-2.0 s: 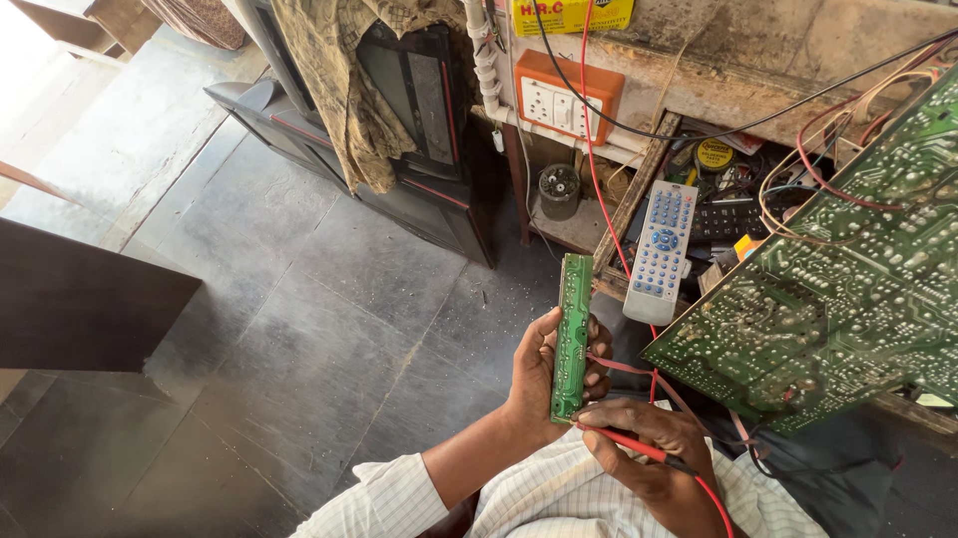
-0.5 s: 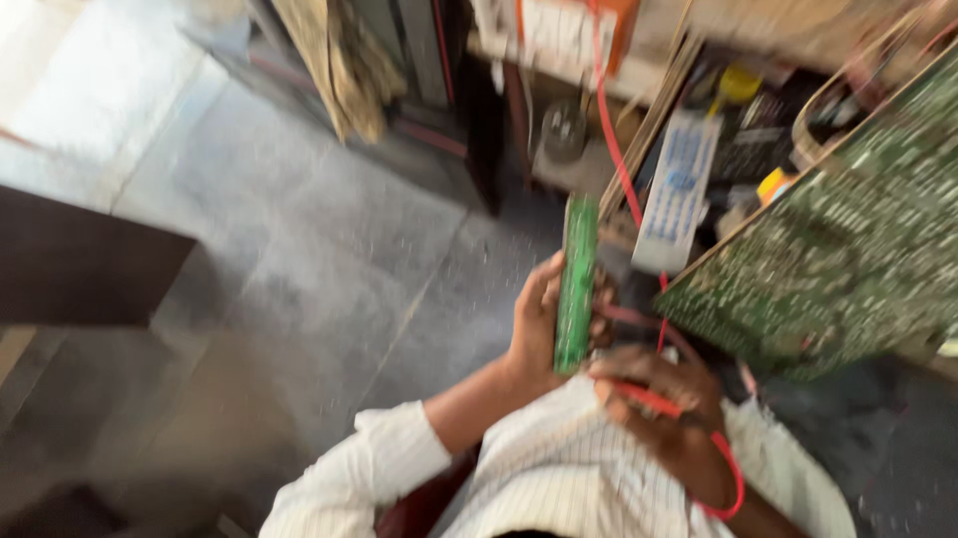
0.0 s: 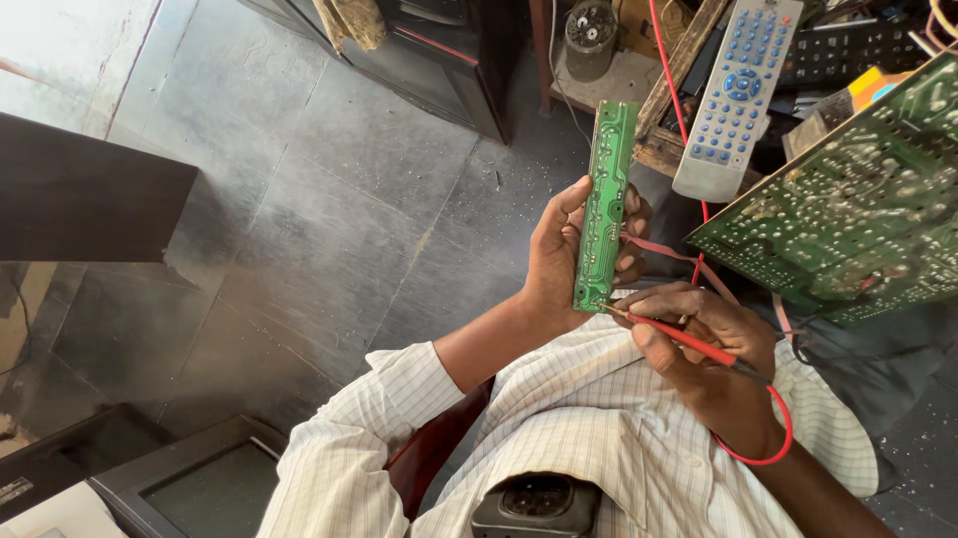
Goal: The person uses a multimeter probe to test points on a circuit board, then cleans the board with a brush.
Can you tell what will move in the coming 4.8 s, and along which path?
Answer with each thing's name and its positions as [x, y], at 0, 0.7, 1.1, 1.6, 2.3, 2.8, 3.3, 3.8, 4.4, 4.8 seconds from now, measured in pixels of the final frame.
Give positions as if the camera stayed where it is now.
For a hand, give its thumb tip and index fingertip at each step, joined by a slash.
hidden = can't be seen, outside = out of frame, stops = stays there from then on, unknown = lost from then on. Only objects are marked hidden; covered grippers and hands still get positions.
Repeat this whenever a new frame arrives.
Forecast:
narrow green circuit board: [605, 206] [605, 207] [607, 208] [607, 206] [606, 208] [607, 210] [619, 224] [624, 233] stops
red multimeter probe: [686, 339] [688, 336] [699, 331] [697, 327] [694, 328] [696, 329] [718, 312] stops
left hand: [580, 180]/[631, 209] [579, 182]/[631, 210] [581, 183]/[633, 210] [581, 182]/[634, 210] [580, 184]/[633, 209] [580, 186]/[635, 213] [590, 199]/[642, 224] [599, 212]/[651, 238] stops
right hand: [640, 331]/[640, 312] [644, 328]/[639, 307] [656, 320]/[650, 297] [656, 316]/[649, 293] [653, 319]/[646, 295] [654, 321]/[650, 296] [670, 302]/[675, 276] [671, 299]/[673, 271] stops

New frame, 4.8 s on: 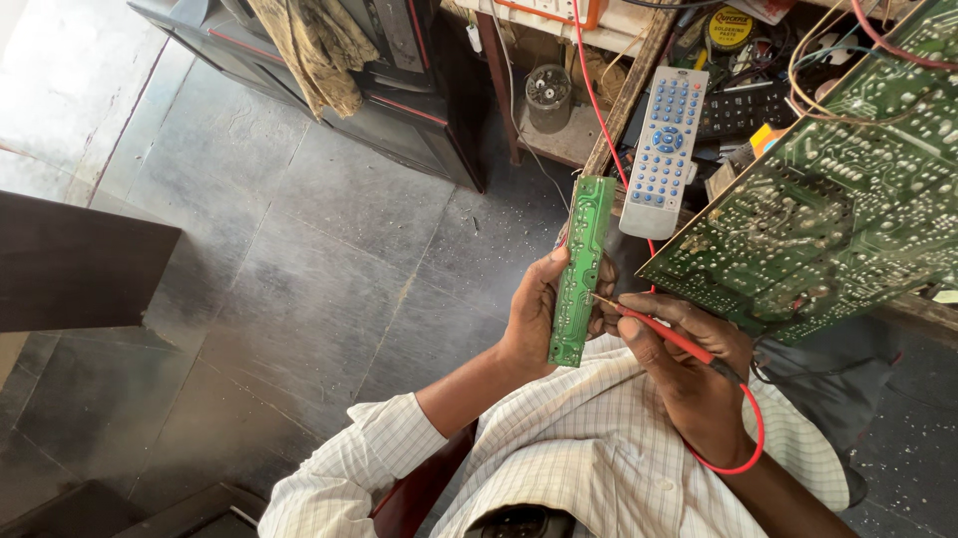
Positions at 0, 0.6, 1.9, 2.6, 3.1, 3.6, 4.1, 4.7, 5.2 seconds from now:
left hand: [555, 248]/[607, 275] [556, 249]/[605, 276] [558, 248]/[607, 276] [557, 251]/[605, 275] [560, 247]/[605, 272] [558, 251]/[606, 275] [557, 249]/[605, 272] [542, 255]/[586, 281] [547, 251]/[594, 283]
right hand: [629, 327]/[628, 299] [630, 325]/[628, 297] [623, 329]/[626, 303] [624, 329]/[626, 304] [622, 322]/[625, 300] [626, 328]/[628, 303] [622, 327]/[622, 301] [618, 338]/[615, 313] [616, 339]/[616, 315]

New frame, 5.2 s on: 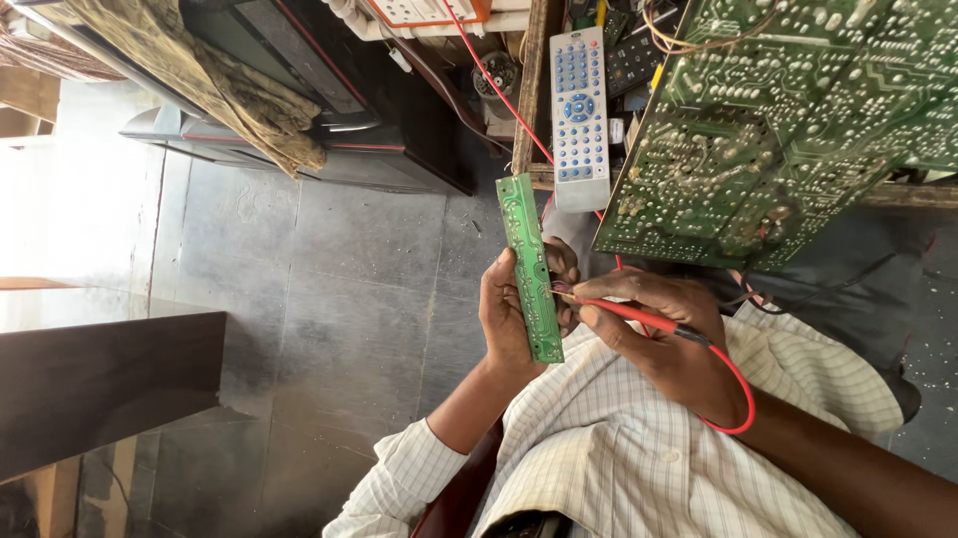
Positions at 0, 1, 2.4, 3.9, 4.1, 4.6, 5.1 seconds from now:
narrow green circuit board: [530, 269] [530, 270] [530, 275] [555, 281] [556, 280] [555, 281] [557, 270]
red multimeter probe: [635, 314] [647, 313] [888, 329] [846, 311] [847, 312] [840, 312] [853, 291]
left hand: [502, 250]/[556, 267] [499, 249]/[563, 267] [505, 260]/[541, 270] [526, 254]/[558, 273] [526, 253]/[557, 274] [529, 255]/[559, 275] [542, 244]/[568, 265]
right hand: [588, 317]/[581, 293] [602, 312]/[591, 292] [838, 306]/[855, 291] [805, 291]/[809, 274] [805, 291]/[808, 274] [803, 293]/[803, 278] [822, 274]/[818, 262]

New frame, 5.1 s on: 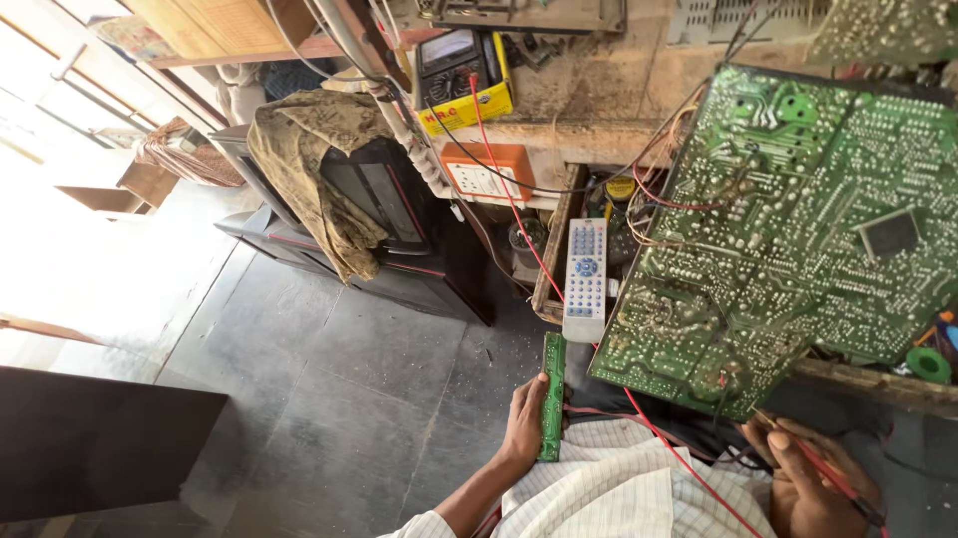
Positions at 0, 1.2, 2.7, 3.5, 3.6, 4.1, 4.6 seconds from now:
narrow green circuit board: [552, 396] [552, 399] [577, 396] [568, 397] stops
red multimeter probe: [817, 462] [828, 477] [838, 466] [836, 465] [838, 465] [843, 468] [851, 473]
silver remote with blue buttons: [585, 278] [585, 278] [585, 278] [585, 278] [585, 278] [581, 259] [478, 337]
left hand: [543, 373]/[564, 397] [538, 378]/[564, 402] [591, 392]/[580, 397] [574, 263]/[548, 247] [599, 253]/[568, 236] [601, 244]/[566, 189] [498, 323]/[492, 287]
right hand: [788, 441]/[784, 430] [788, 446]/[789, 433] [799, 440]/[796, 432] [799, 436]/[794, 431] [798, 433]/[796, 427] [806, 441]/[803, 437] [809, 449]/[814, 445]

